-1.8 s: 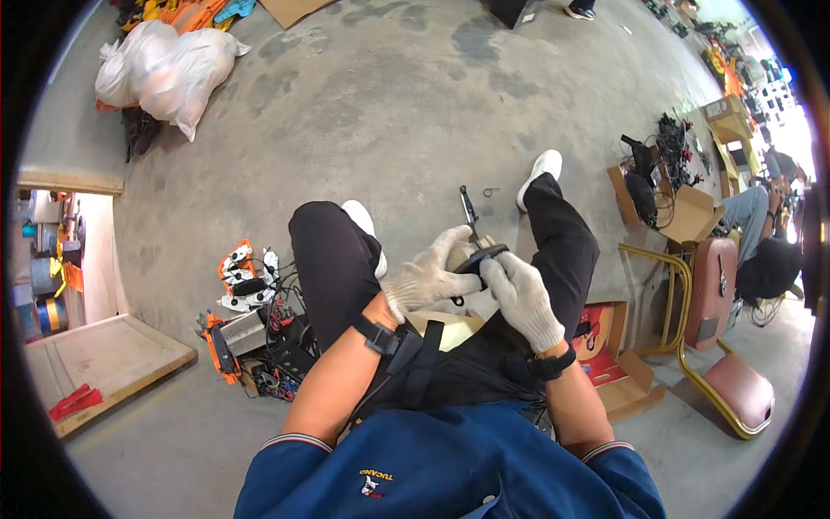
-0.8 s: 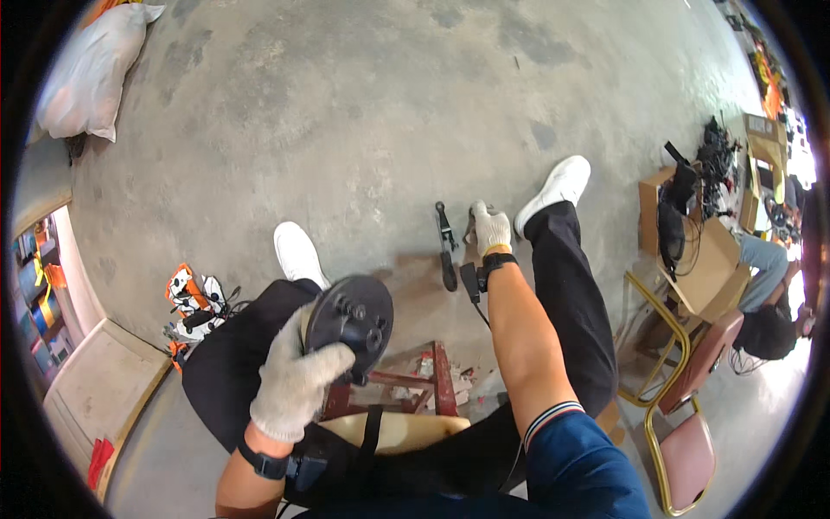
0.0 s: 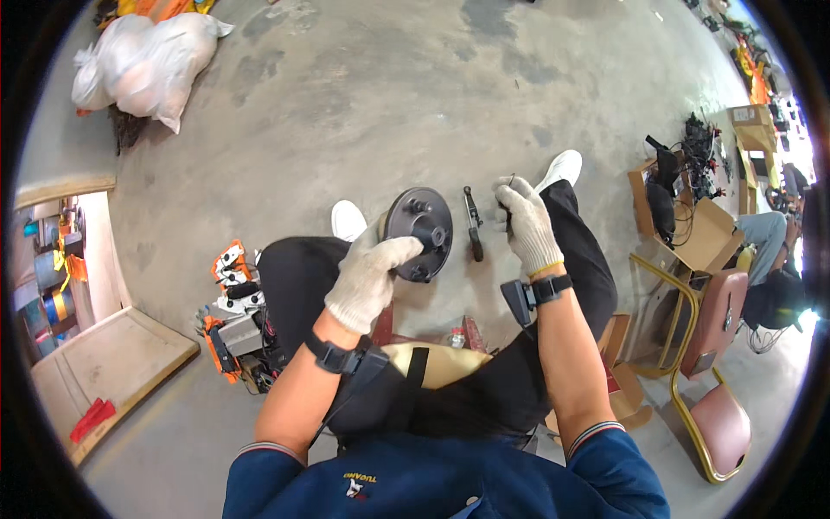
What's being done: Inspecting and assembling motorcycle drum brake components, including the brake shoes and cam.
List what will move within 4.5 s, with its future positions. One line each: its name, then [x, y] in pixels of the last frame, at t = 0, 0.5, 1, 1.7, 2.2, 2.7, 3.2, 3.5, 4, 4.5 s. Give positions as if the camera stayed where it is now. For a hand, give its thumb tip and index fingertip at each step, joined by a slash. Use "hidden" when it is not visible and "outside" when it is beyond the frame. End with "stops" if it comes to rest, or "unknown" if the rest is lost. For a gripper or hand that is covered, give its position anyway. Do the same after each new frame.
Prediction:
round black drum brake plate assembly: [418, 235] [455, 318] [449, 325] [456, 347] [452, 348] [456, 361] [455, 364] [455, 362] [457, 359] [463, 352]
small wire return spring: [507, 186] hidden hidden [488, 316] [482, 324] [498, 308] [488, 304] [482, 306] [484, 300] [483, 309]
left hand: [415, 247]/[424, 213] [451, 334]/[470, 287] [444, 325]/[460, 309] [449, 345]/[468, 316] [438, 327]/[460, 310] [450, 337]/[472, 320] [461, 340]/[471, 317] [466, 339]/[469, 312] [455, 331]/[475, 316] [445, 329]/[468, 303]
right hand: [503, 189]/[496, 187] [507, 292]/[485, 289] [468, 319]/[471, 303] [503, 330]/[495, 317] [498, 350]/[491, 335] [505, 330]/[496, 311] [496, 328]/[489, 310] [490, 336]/[488, 310] [486, 335]/[495, 309] [516, 330]/[523, 297]

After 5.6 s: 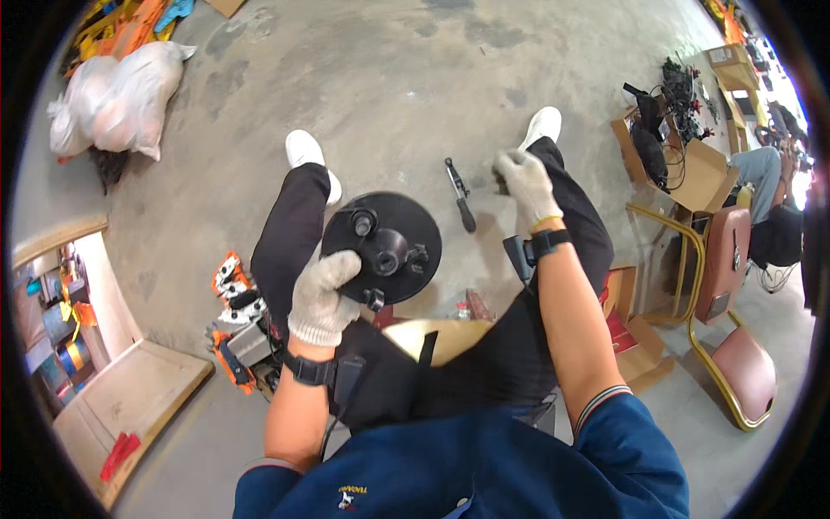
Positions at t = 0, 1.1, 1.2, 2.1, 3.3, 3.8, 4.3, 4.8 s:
round black drum brake plate assembly: [381, 249] [397, 212] [401, 213] [473, 312] [447, 288] [459, 291] stops
small wire return spring: [362, 221] [390, 196] [390, 191] [468, 278] [451, 265] [458, 258] hidden hidden
black brake lever arm: [455, 178] [481, 161] [491, 148] [555, 278] [520, 255] [539, 256] [486, 266] [466, 278]
left hand: [353, 262]/[369, 219] [387, 214]/[391, 193] [385, 223]/[394, 192] [457, 321]/[476, 280] [430, 295]/[451, 257] [447, 297]/[468, 251] stops
right hand: [498, 160]/[491, 168] [481, 162]/[479, 166] [490, 154]/[487, 153] [546, 296]/[533, 275] [528, 268]/[508, 258] [539, 284]/[529, 247] [490, 285]/[498, 253] [482, 293]/[486, 263]

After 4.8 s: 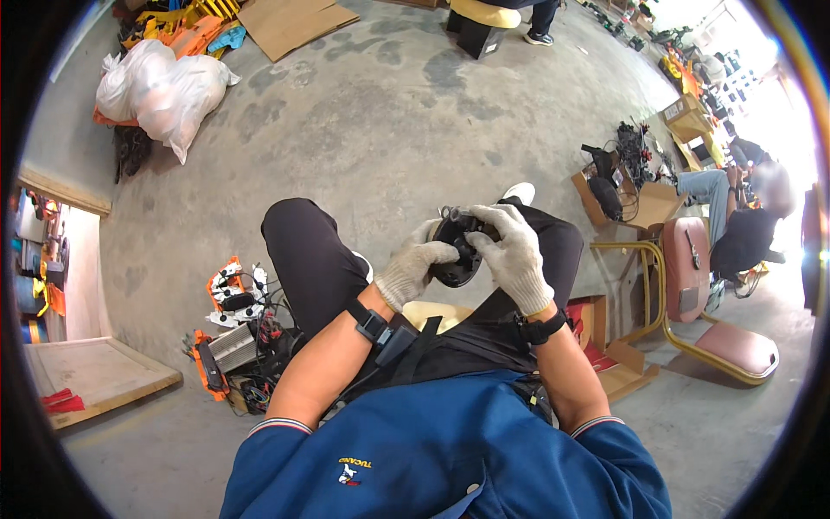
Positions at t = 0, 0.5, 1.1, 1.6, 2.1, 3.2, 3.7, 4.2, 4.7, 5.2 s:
round black drum brake plate assembly: [455, 250] [462, 250] [493, 242] [530, 243] [495, 245] [507, 268] [509, 281] [510, 279] [505, 282] [497, 285]
black brake lever arm: [463, 221] [463, 218] [526, 224] [567, 234] [534, 221] [534, 232] [526, 233] [524, 229] [525, 232] [518, 225]
left hand: [451, 253]/[459, 226] [462, 256]/[472, 227] [509, 270]/[498, 212] [531, 274]/[512, 205] [511, 272]/[509, 215] [518, 291]/[521, 201] [527, 303]/[528, 224] [529, 306]/[528, 226] [516, 307]/[526, 232] [507, 301]/[514, 245]
right hand: [475, 237]/[476, 210] [478, 235]/[481, 206] [521, 239]/[527, 208] [550, 246]/[557, 213] [526, 241]/[539, 207] [521, 254]/[537, 221] [521, 255]/[547, 216] [519, 251]/[536, 222] [513, 252]/[530, 224] [511, 245]/[531, 218]

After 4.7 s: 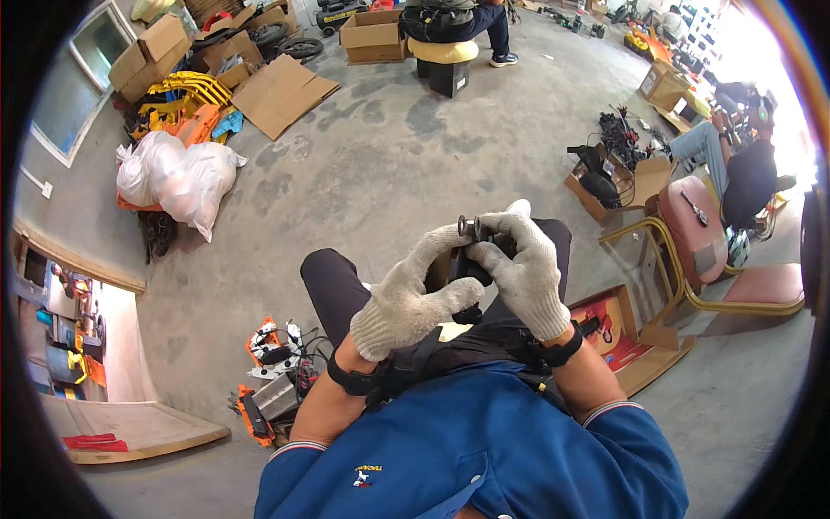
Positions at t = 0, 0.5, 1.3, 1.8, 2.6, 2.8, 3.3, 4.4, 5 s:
round black drum brake plate assembly: [462, 274] [454, 277] [446, 265] [437, 251] [461, 257] [457, 271] [449, 256] [459, 245] [465, 258]
black brake lever arm: [479, 232] [468, 227] [443, 216] [410, 212] [416, 249] [413, 277] [412, 269] [425, 274] [445, 269]
left hand: [475, 292]/[471, 229] [465, 288]/[463, 242] [440, 264]/[415, 200] [404, 251]/[415, 239] [355, 226]/[410, 232] [400, 255]/[437, 266] [401, 252]/[419, 245] [438, 271]/[441, 241] [451, 276]/[458, 251]
right hand: [473, 250]/[482, 224] [466, 245]/[479, 219] [458, 241]/[470, 216] [478, 240]/[460, 252] [489, 231]/[474, 233] [479, 240]/[466, 241] [468, 222]/[457, 227] [474, 205]/[452, 203] [476, 224]/[457, 220]

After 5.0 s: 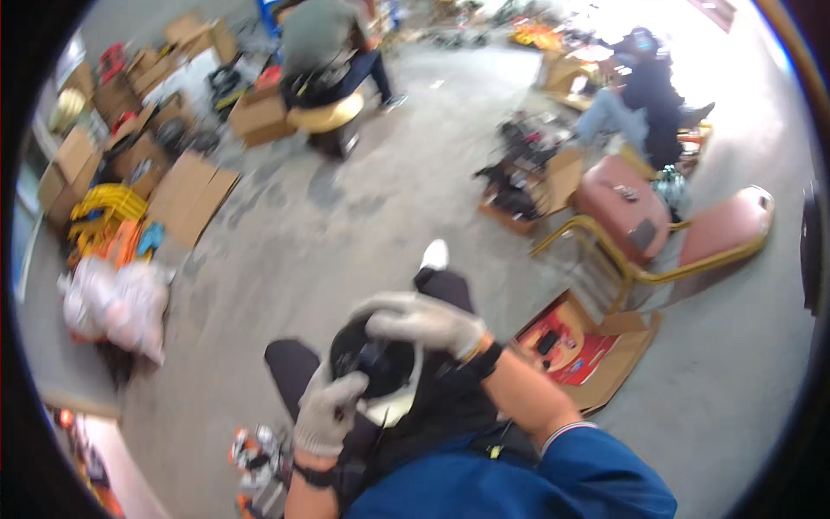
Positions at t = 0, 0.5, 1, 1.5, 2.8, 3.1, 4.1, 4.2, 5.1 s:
round black drum brake plate assembly: [373, 356] [362, 349] [348, 336] [350, 340] [349, 338] [349, 340] [344, 345] [344, 347] [344, 354]
black brake lever arm: [357, 372] [336, 369] [334, 348] [340, 334] [338, 335] [338, 336] [332, 347] stops
small dark bolt: hidden hidden hidden [374, 303] [374, 303] [374, 303] hidden hidden [325, 332]
left hand: [363, 379]/[367, 348] [322, 353]/[345, 347] [322, 335]/[339, 331] [333, 330]/[336, 334] [340, 329]/[340, 333] [339, 328]/[337, 333] [337, 343]/[333, 349] [336, 344]/[333, 350] [332, 349]/[333, 348]
right hand: [372, 323]/[357, 317] [348, 318]/[346, 325] [343, 309]/[343, 320] [354, 311]/[353, 320] [354, 309]/[354, 318] [357, 312]/[354, 321] [409, 328]/[410, 325] [406, 321]/[410, 320] [347, 337]/[343, 324]

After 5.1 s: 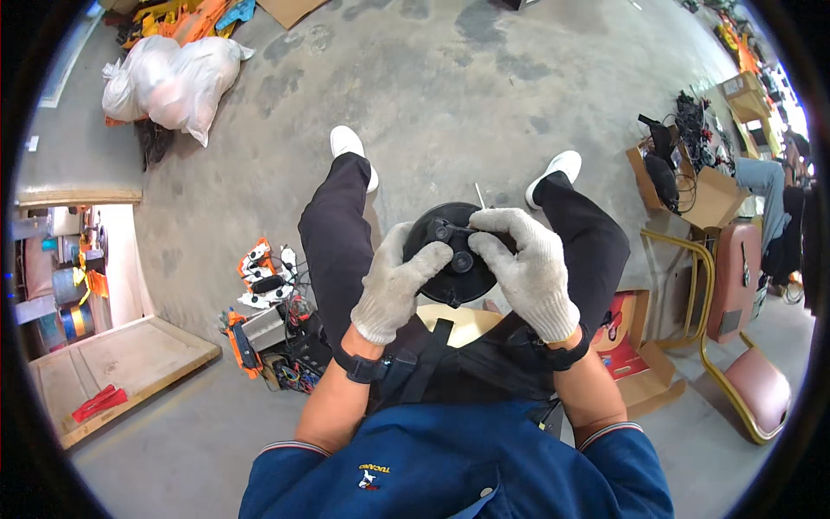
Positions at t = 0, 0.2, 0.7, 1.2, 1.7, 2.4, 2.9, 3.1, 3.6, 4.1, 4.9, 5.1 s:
round black drum brake plate assembly: [454, 253] [456, 263] [456, 270] [459, 272] [462, 273] [470, 276] [470, 282] [469, 284] [469, 309] [470, 333] [482, 293] [484, 294]
black brake lever arm: [436, 236] [440, 244] [439, 250] [443, 254] [445, 256] [452, 260] [450, 266] [450, 267] [459, 293] [468, 324] [478, 295] [485, 300]
small dark bolt: [460, 230] [467, 250] [471, 259] [472, 259] [473, 262] [486, 265] [483, 270] [482, 273] hidden hidden [510, 302] [515, 303]
left hand: [448, 246]/[438, 232] [449, 256]/[446, 238] [450, 268]/[447, 245] [455, 269]/[448, 242] [455, 274]/[451, 246] [458, 271]/[458, 248] [463, 282]/[460, 247] [454, 280]/[460, 244] [461, 313]/[470, 260] [466, 340]/[481, 279] [491, 321]/[465, 260] [494, 325]/[467, 260]
right hand: [476, 240]/[478, 220] [478, 257]/[480, 237] [487, 273]/[482, 260] [488, 277]/[484, 264] [492, 282]/[488, 268] [491, 278]/[494, 259] [494, 286]/[493, 262] [492, 292]/[489, 268] [492, 326]/[480, 259] [498, 354]/[474, 291] [509, 316]/[520, 302] [507, 315]/[517, 300]

